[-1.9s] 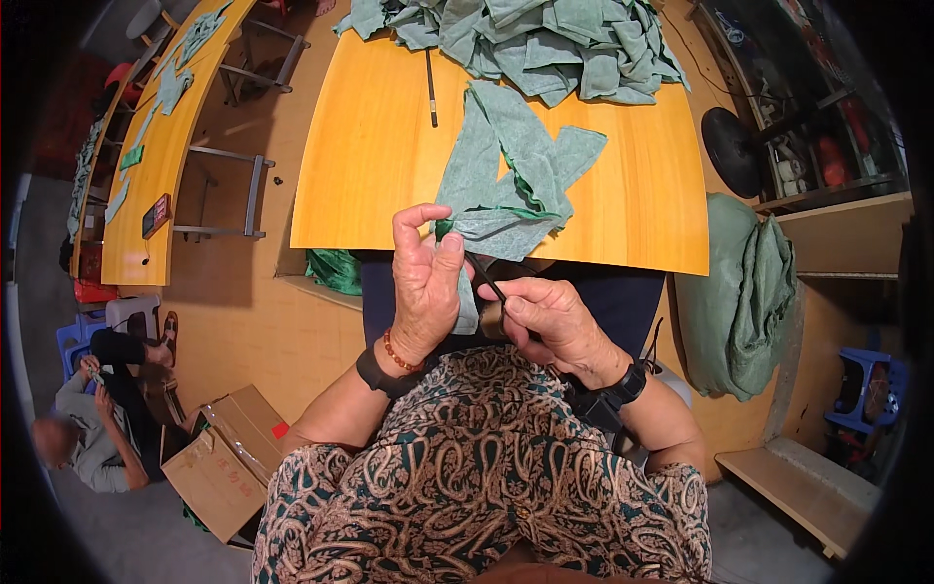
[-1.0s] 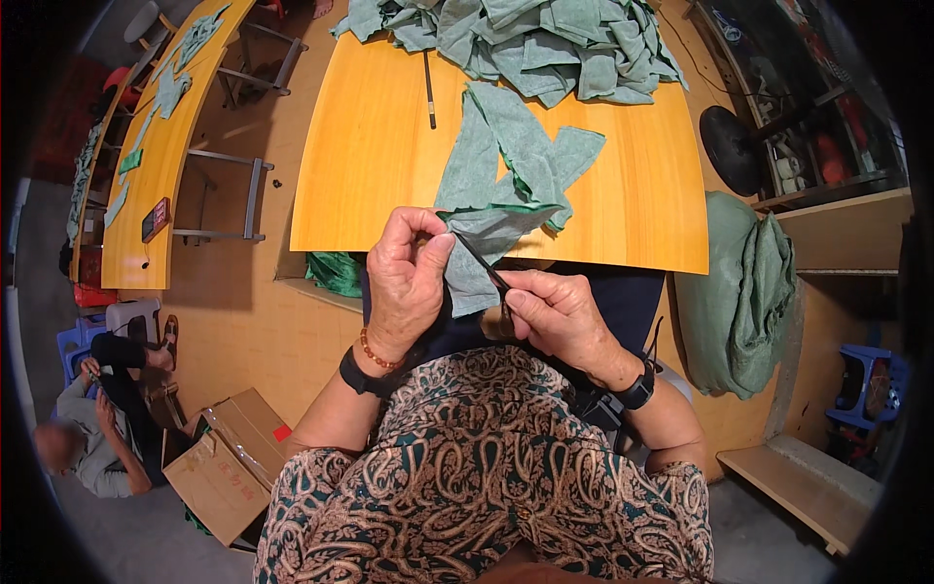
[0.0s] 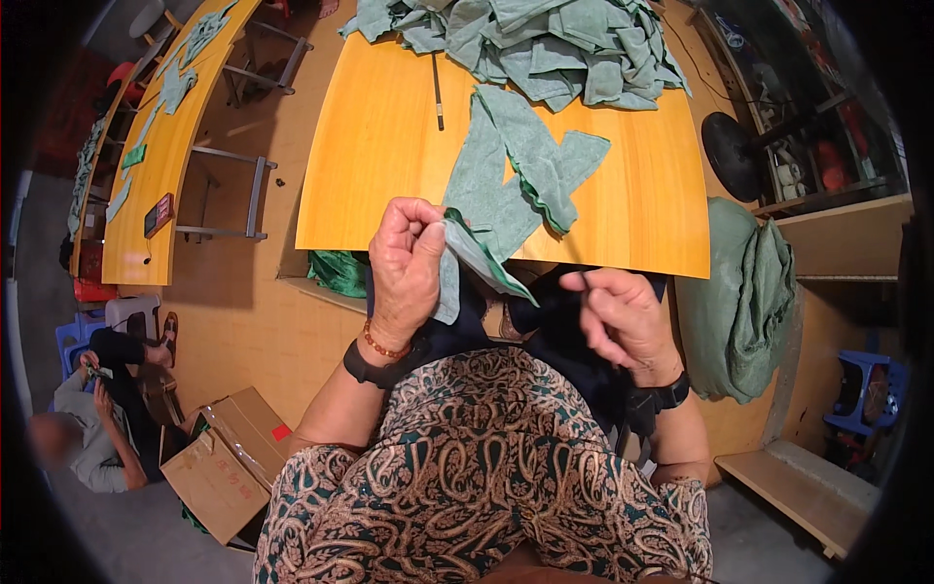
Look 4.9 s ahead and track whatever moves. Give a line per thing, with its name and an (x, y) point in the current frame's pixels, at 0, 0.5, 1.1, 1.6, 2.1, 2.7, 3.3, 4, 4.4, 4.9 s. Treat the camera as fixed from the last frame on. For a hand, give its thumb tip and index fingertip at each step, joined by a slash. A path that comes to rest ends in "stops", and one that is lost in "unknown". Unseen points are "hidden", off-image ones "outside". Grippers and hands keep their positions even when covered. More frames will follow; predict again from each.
green sewn fabric strip: (464, 251) (474, 257) (462, 254) (457, 261) (487, 236) (470, 226) (480, 242) (464, 235) (486, 253) (498, 248)
thin black stick: (578, 267) (506, 286) (493, 277) (506, 282) (500, 273) (506, 273) (495, 276) (505, 278) (507, 270) (521, 282)
left hand: (439, 222)/(433, 217) (458, 234)/(455, 231) (440, 224)/(438, 222) (443, 227)/(445, 222) (477, 249)/(472, 244) (455, 226)/(455, 224) (471, 243)/(465, 240) (455, 231)/(452, 227) (487, 259)/(483, 258) (506, 277)/(501, 275)
right hand: (595, 296)/(568, 283) (539, 314)/(519, 311) (529, 314)/(505, 293) (541, 312)/(514, 290) (518, 293)/(497, 275) (538, 307)/(513, 289) (505, 280)/(492, 281) (538, 305)/(519, 306) (518, 275)/(509, 290) (536, 285)/(520, 296)

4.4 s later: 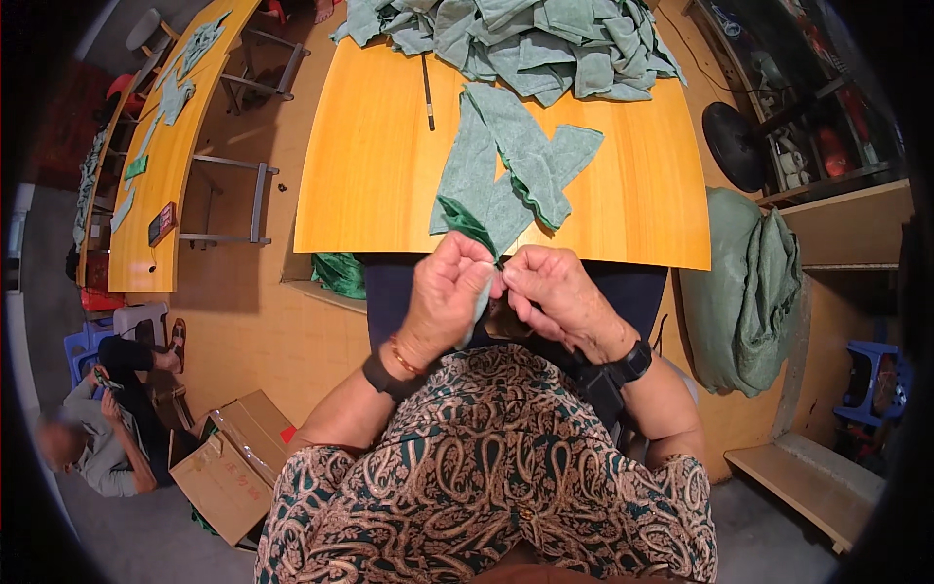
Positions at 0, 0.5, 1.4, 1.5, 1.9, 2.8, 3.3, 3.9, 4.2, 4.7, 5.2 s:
green sewn fabric strip: (479, 251) (491, 246) (482, 255) (481, 255) (471, 251) (484, 252) (484, 244) (466, 250) (464, 255) (421, 247) (450, 264)
thin black stick: (501, 267) (515, 279) (515, 284) (514, 283) (508, 284) (512, 282) (521, 281) (504, 291) (500, 302) (534, 262) (540, 233)
left hand: (480, 257)/(476, 256) (500, 275)/(495, 272) (456, 234)/(476, 239) (454, 235)/(472, 243) (452, 230)/(466, 214) (473, 246)/(495, 253) (460, 237)/(469, 238) (458, 232)/(462, 227) (477, 256)/(488, 265) (347, 201)/(387, 199) (363, 227)/(405, 210)
right hand: (511, 272)/(504, 287) (530, 282)/(515, 293) (531, 286)/(516, 300) (530, 283)/(514, 296) (529, 288)/(515, 300) (523, 281)/(507, 292) (531, 280)/(514, 291) (518, 292)/(506, 306) (513, 293)/(499, 315) (547, 306)/(540, 314) (511, 274)/(518, 261)

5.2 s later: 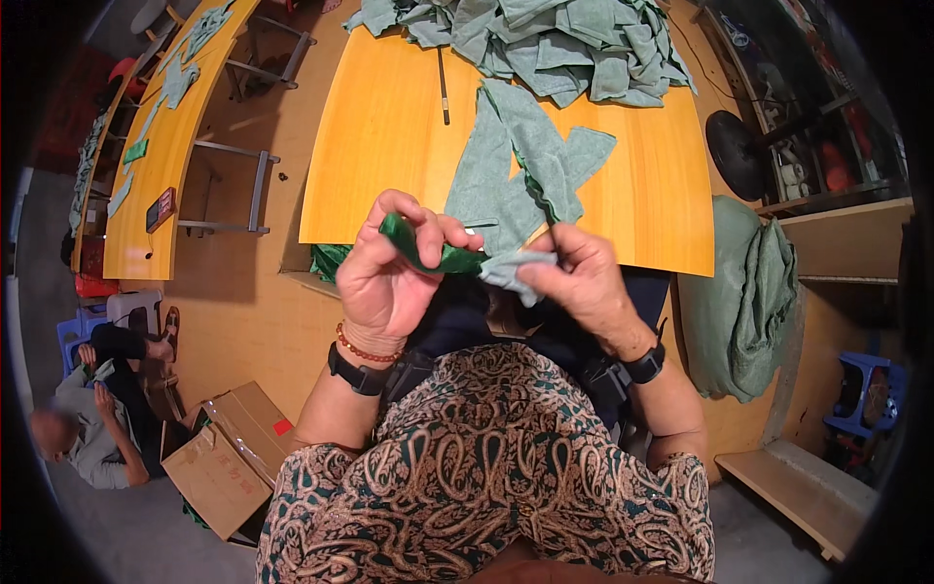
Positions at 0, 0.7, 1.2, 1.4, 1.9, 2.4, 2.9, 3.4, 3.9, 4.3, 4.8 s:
green sewn fabric strip: (464, 261) (484, 262) (484, 247) (487, 248) (475, 255) (469, 258) (475, 264) (472, 273) (499, 245) (483, 236) (485, 243)
thin black stick: (553, 234) (460, 319) (512, 276) (512, 278) (488, 275) (510, 274) (507, 284) (507, 287) (510, 296) (532, 285) (513, 273)
left hand: (379, 220)/(424, 204) (474, 237)/(472, 230) (458, 231)/(450, 222) (462, 235)/(459, 228) (451, 229)/(444, 223) (441, 218)/(431, 207) (448, 226)/(448, 222) (443, 233)/(438, 220) (465, 241)/(449, 231) (451, 225)/(431, 222) (465, 235)/(451, 231)
right hand: (522, 274)/(529, 261) (506, 347)/(495, 307) (557, 323)/(532, 291) (552, 322)/(529, 292) (519, 310)/(495, 290) (553, 313)/(525, 297) (545, 319)/(518, 301) (540, 319)/(515, 297) (525, 304)/(496, 293) (563, 313)/(540, 286) (553, 315)/(529, 292)

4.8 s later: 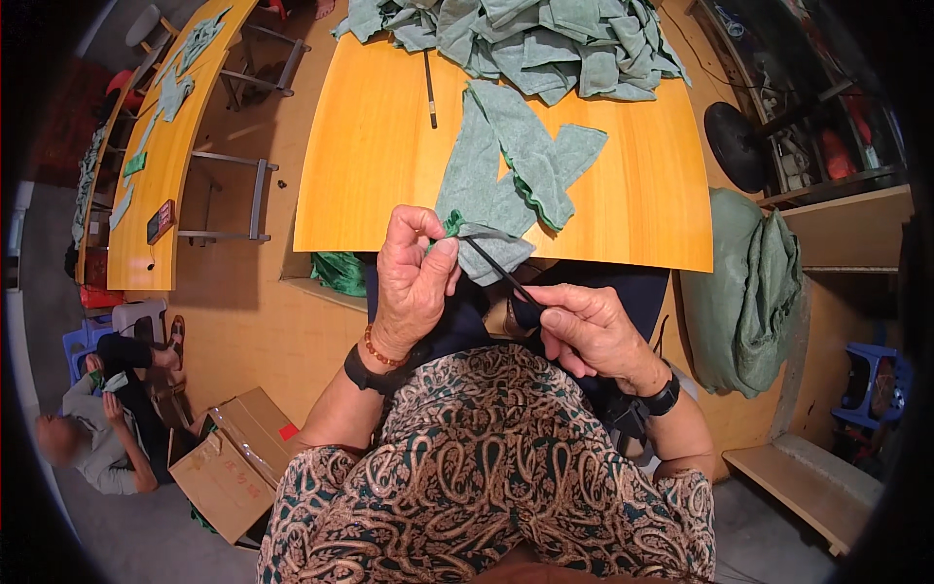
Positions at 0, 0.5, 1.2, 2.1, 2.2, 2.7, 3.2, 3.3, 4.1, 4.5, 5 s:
green sewn fabric strip: (474, 245) (479, 235) (462, 246) (459, 248) (469, 251) (453, 239) (444, 255) (443, 256) (469, 233) (446, 265) (461, 273)
thin black stick: (505, 274) (507, 262) (485, 273) (501, 285) (512, 295) (485, 284) (502, 276) (500, 279) (507, 278) (497, 280) (498, 296)
left hand: (453, 238)/(440, 234) (464, 245)/(449, 238) (448, 238)/(437, 236) (445, 231)/(440, 233) (453, 239)/(445, 240) (436, 233)/(430, 232) (427, 232)/(423, 226) (428, 237)/(424, 229) (457, 261)/(458, 257) (411, 225)/(454, 211) (455, 243)/(455, 227)
right hand: (546, 316)/(522, 293) (557, 297)/(532, 279) (517, 306)/(490, 290) (535, 316)/(511, 301) (533, 317)/(509, 300) (503, 309)/(477, 285) (548, 323)/(521, 294) (546, 325)/(520, 296) (542, 319)/(517, 287) (542, 325)/(518, 290) (522, 326)/(502, 297)

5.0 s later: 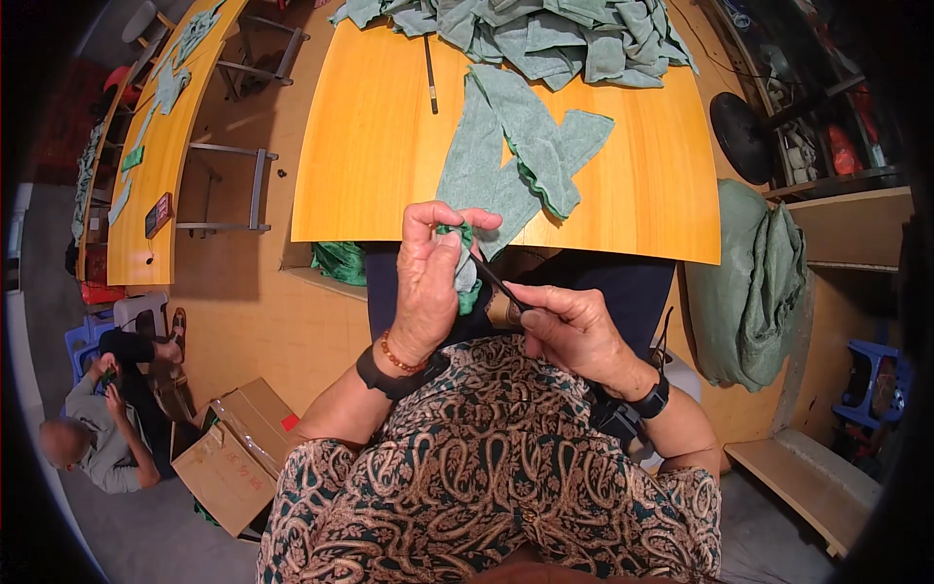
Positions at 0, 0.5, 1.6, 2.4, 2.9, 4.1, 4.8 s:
green sewn fabric strip: (463, 263) (454, 215) (495, 247) (483, 273) (480, 242) (475, 252) (423, 219)
thin black stick: (501, 286) (499, 259) (497, 160) (456, 197) (491, 185) (471, 181) (485, 233)
left hand: (456, 232)/(456, 216) (421, 227)/(467, 239) (480, 242)/(467, 233) (461, 231)/(456, 234) (460, 236)/(457, 234) (458, 231)/(483, 220) (402, 208)/(426, 172)
right hand: (526, 317)/(505, 287) (514, 286)/(497, 256) (499, 225)/(503, 220) (489, 256)/(503, 258) (485, 256)/(512, 249) (505, 244)/(524, 246) (532, 279)/(507, 257)

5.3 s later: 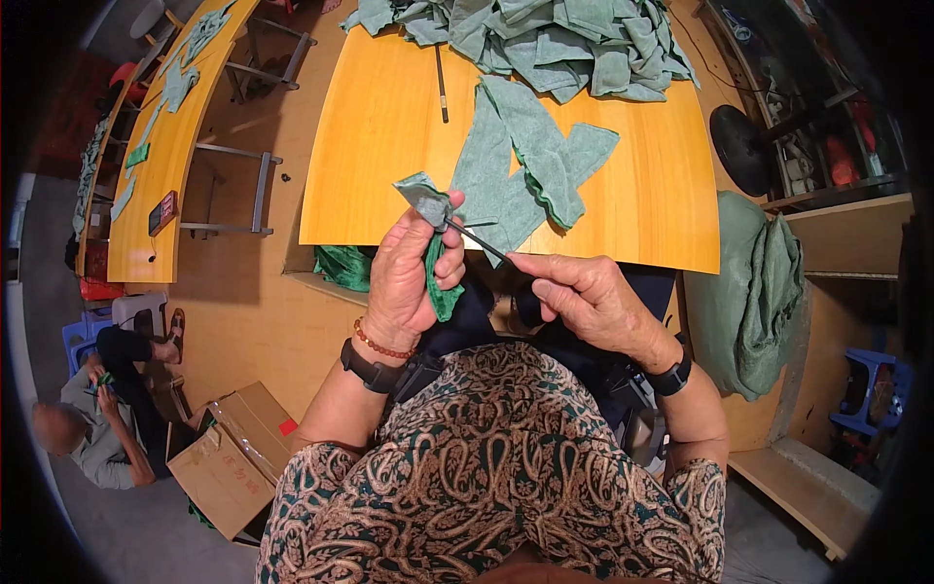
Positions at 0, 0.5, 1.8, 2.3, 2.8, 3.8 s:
green sewn fabric strip: (435, 234) (461, 248) (455, 236) (468, 212) (488, 227) (469, 243)
thin black stick: (489, 248) (509, 277) (500, 270) (507, 254) (522, 258) (511, 269)
left hand: (424, 210)/(455, 195) (460, 223)/(489, 219) (443, 216)/(454, 219) (467, 224)/(490, 225) (498, 251)/(501, 241) (451, 222)/(467, 215)
right hand: (540, 290)/(514, 261) (532, 294)/(507, 276) (540, 304)/(515, 283) (523, 273)/(507, 263) (535, 270)/(516, 261) (526, 285)/(511, 272)

